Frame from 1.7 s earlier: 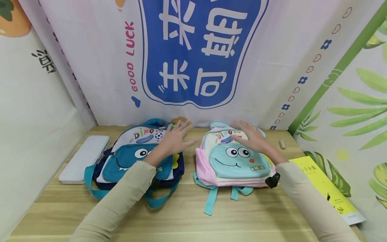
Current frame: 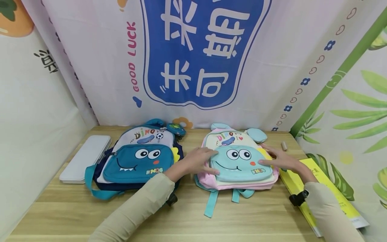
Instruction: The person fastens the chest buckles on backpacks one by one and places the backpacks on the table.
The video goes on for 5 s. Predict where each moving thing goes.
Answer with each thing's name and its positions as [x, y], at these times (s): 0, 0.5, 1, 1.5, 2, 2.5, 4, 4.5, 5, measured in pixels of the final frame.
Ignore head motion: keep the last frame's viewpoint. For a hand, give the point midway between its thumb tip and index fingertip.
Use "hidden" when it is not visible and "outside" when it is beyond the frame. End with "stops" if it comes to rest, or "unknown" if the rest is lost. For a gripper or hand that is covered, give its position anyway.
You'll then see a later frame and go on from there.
pink dinosaur backpack: [237, 159] [238, 159] [239, 158] [240, 155] [243, 152] [248, 150] [234, 147] [229, 148] [222, 147]
left hand: [213, 162] [214, 164] [214, 164] [213, 164] [215, 164] [222, 163] [213, 115] [217, 110] [208, 110]
right hand: [255, 152] [256, 153] [259, 149] [266, 147] [261, 136] [259, 126] [226, 117] [218, 116] [220, 122]

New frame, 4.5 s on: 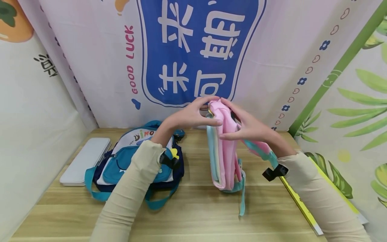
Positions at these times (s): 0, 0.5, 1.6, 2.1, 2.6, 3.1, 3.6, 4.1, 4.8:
pink dinosaur backpack: [226, 147] [218, 147] [211, 147] [208, 149] [212, 153] [217, 157] [223, 159] [227, 159] [228, 159]
left hand: [214, 110] [206, 110] [191, 111] [185, 116] [185, 128] [186, 145] [191, 154] [196, 160] [197, 162]
right hand: [215, 117] [217, 122] [232, 161] [223, 164] [230, 164] [237, 166] [243, 166] [247, 164] [246, 167]

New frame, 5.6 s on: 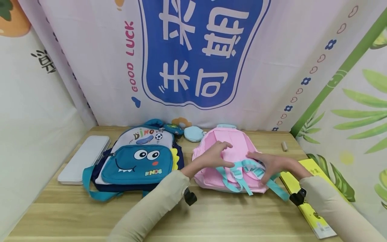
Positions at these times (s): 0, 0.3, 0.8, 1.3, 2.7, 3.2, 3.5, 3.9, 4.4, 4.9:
left hand: [227, 156] [235, 160] [239, 162] [239, 163] [231, 164] [225, 164] stops

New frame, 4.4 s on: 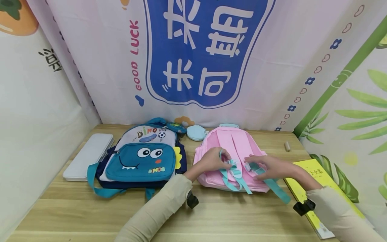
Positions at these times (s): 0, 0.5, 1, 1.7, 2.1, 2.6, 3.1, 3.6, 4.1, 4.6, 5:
right hand: [243, 170] [238, 170] [238, 169] [241, 166] [241, 162] stops

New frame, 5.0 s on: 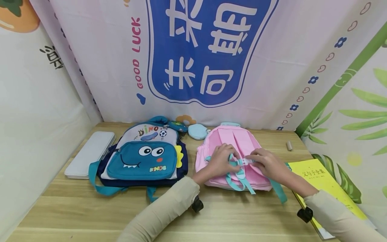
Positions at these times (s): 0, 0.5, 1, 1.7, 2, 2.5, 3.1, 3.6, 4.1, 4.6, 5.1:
left hand: [234, 164] [234, 164] [234, 163] [235, 163] [235, 163] [235, 163] [233, 162] [229, 155] [213, 146] [181, 140] [155, 143]
right hand: [243, 160] [243, 161] [242, 161] [242, 161] [242, 161] [242, 161] [241, 162] [241, 159] [231, 151] [209, 143] [188, 144]

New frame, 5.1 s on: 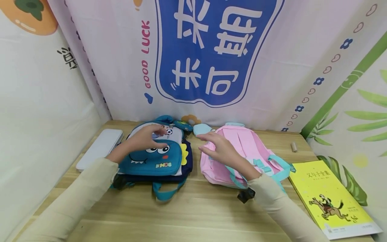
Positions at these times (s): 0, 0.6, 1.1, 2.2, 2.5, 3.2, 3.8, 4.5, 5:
blue dinosaur backpack: [150, 151] [150, 151] [150, 152] [150, 152] [150, 153] [156, 153] [163, 151] [173, 151] [178, 150]
left hand: [162, 140] [140, 147] [131, 150] [126, 154] [126, 155] [130, 158] [138, 161] [150, 160] [157, 161]
right hand: [193, 142] [181, 151] [181, 157] [181, 161] [181, 160] [182, 159] [184, 156] [189, 147] [188, 141]

